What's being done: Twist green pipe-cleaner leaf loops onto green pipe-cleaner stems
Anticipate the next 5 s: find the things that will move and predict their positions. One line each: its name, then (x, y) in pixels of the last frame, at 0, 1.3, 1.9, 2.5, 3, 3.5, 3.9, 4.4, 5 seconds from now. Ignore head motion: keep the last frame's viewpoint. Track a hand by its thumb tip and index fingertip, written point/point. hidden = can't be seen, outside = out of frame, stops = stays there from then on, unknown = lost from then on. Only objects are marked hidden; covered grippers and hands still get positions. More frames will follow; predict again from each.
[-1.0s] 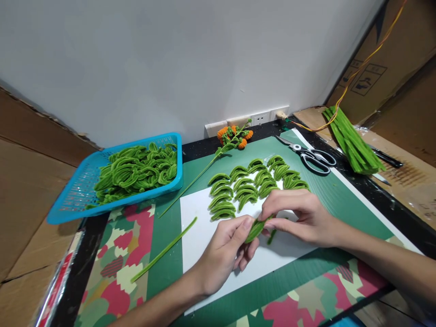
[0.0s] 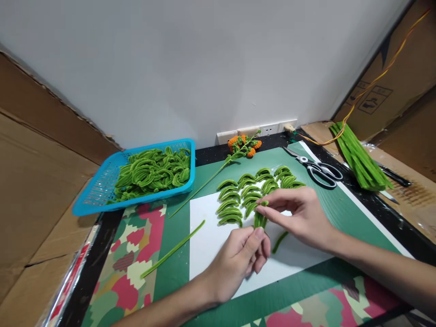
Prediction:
green pipe-cleaner leaf: (260, 217) (260, 228) (263, 223) (269, 230) (266, 226) (267, 229) (269, 221) (266, 220) (268, 229)
left hand: (266, 227)/(268, 256) (264, 234)/(250, 271) (253, 223)/(260, 225) (256, 226)/(257, 232) (254, 222)/(259, 233) (262, 230)/(260, 247) (265, 234)/(262, 235) (264, 233)/(269, 252) (265, 251)/(270, 260)
right hand: (258, 212)/(257, 213) (263, 240)/(254, 217) (263, 235)/(254, 217) (265, 246)/(247, 199) (268, 239)/(259, 220) (269, 243)/(259, 226) (273, 232)/(264, 218) (271, 219)/(265, 214) (273, 226)/(267, 219)

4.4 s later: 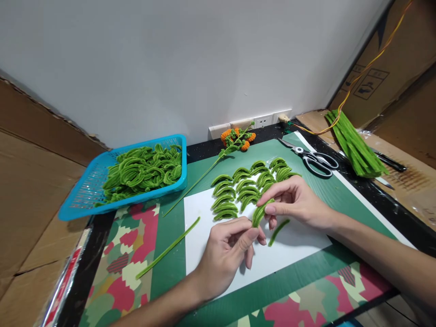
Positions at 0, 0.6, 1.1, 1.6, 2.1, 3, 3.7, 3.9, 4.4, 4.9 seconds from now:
green pipe-cleaner leaf: (260, 214) (262, 223) (264, 213) (269, 223) (273, 209) (256, 213) (247, 210) (248, 210) (249, 209) (248, 213)
left hand: (258, 227)/(264, 245) (260, 245)/(266, 253) (255, 229)/(260, 235) (264, 243)/(275, 249) (259, 235)/(263, 225) (250, 223)/(242, 237) (261, 253)/(261, 270) (264, 264)/(265, 286) (266, 265)/(265, 286) (269, 269)/(266, 288)
right hand: (264, 213)/(258, 208) (266, 220)/(260, 213) (273, 219)/(260, 206) (268, 217)/(258, 210) (269, 194)/(264, 198) (261, 213)/(259, 213) (254, 207)/(259, 208) (253, 208)/(257, 205) (253, 207)/(253, 206) (261, 229)/(257, 233)

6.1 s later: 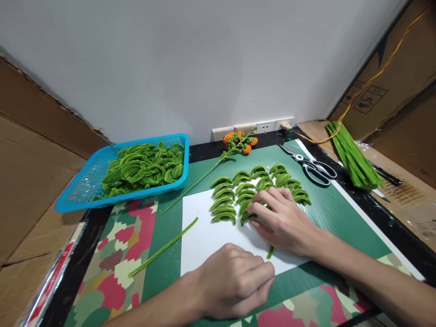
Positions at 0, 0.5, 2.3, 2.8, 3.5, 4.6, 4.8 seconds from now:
short green pipe-cleaner piece: (270, 252) (270, 252) (270, 252) (270, 252) (270, 252) (268, 242) (263, 242)
long green pipe-cleaner stem: hidden hidden hidden hidden (335, 160) (359, 143) (362, 159)
left hand: (268, 273)/(262, 289) (272, 277)/(264, 288) (281, 271)/(272, 274) (267, 269)/(274, 274) (280, 268)/(270, 252) (255, 233)/(256, 238) (248, 224)/(248, 235)
right hand: (253, 215)/(251, 214) (270, 193)/(268, 189) unknown

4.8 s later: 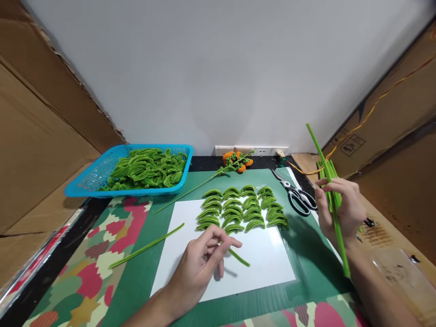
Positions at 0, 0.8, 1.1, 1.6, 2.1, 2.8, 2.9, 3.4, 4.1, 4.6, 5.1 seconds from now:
short green pipe-cleaner piece: (236, 255) (231, 239) (217, 224) (208, 231) (221, 237) (237, 245) (240, 245) (238, 248) (234, 251) (231, 253) (240, 242)
long green pipe-cleaner stem: (332, 198) (326, 211) (350, 209) (311, 182) (318, 191) (311, 200) stops
left hand: (228, 238)/(227, 248) (225, 233)/(230, 225) (226, 232)/(227, 252) (221, 237)/(222, 269) (217, 235)/(233, 256) (239, 251)/(251, 266) (241, 249)/(252, 260) (241, 253)/(238, 273) (239, 242)/(236, 257) (235, 237)/(235, 253) (241, 247)/(240, 238)
right hand: (317, 191)/(319, 190) (308, 194)/(299, 186) (319, 192)/(308, 188) (308, 189)/(307, 174) (311, 189)/(307, 179) (279, 229)/(270, 217) (263, 243)/(249, 233) (247, 246)/(236, 245) (247, 248)/(235, 249) (251, 257)/(238, 252) (249, 253)/(241, 252)

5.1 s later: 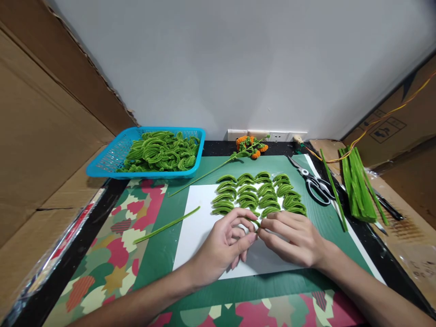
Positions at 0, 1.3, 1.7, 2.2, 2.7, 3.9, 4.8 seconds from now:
left hand: (259, 231)/(255, 222) (255, 221)/(249, 228) (256, 226)/(252, 232) (257, 227)/(249, 234) (257, 226)/(247, 230) stops
right hand: (267, 237)/(258, 236) (266, 234)/(264, 243) (266, 233)/(258, 235) (264, 232)/(259, 235) (263, 233)/(254, 233) (266, 233)/(255, 228) (264, 232)/(258, 225)

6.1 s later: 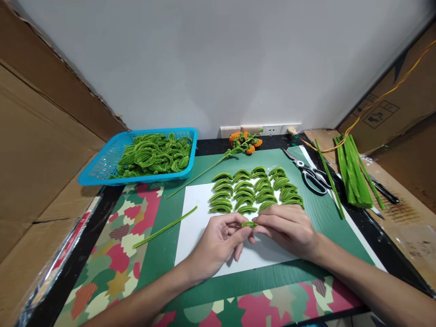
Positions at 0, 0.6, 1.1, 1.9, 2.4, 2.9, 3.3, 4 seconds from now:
left hand: (255, 227)/(252, 232) (253, 225)/(250, 224) (250, 222)/(247, 227) (252, 224)/(243, 232) (251, 226)/(246, 231) (248, 222)/(243, 227) (248, 222)/(244, 228) (252, 226)/(247, 231)

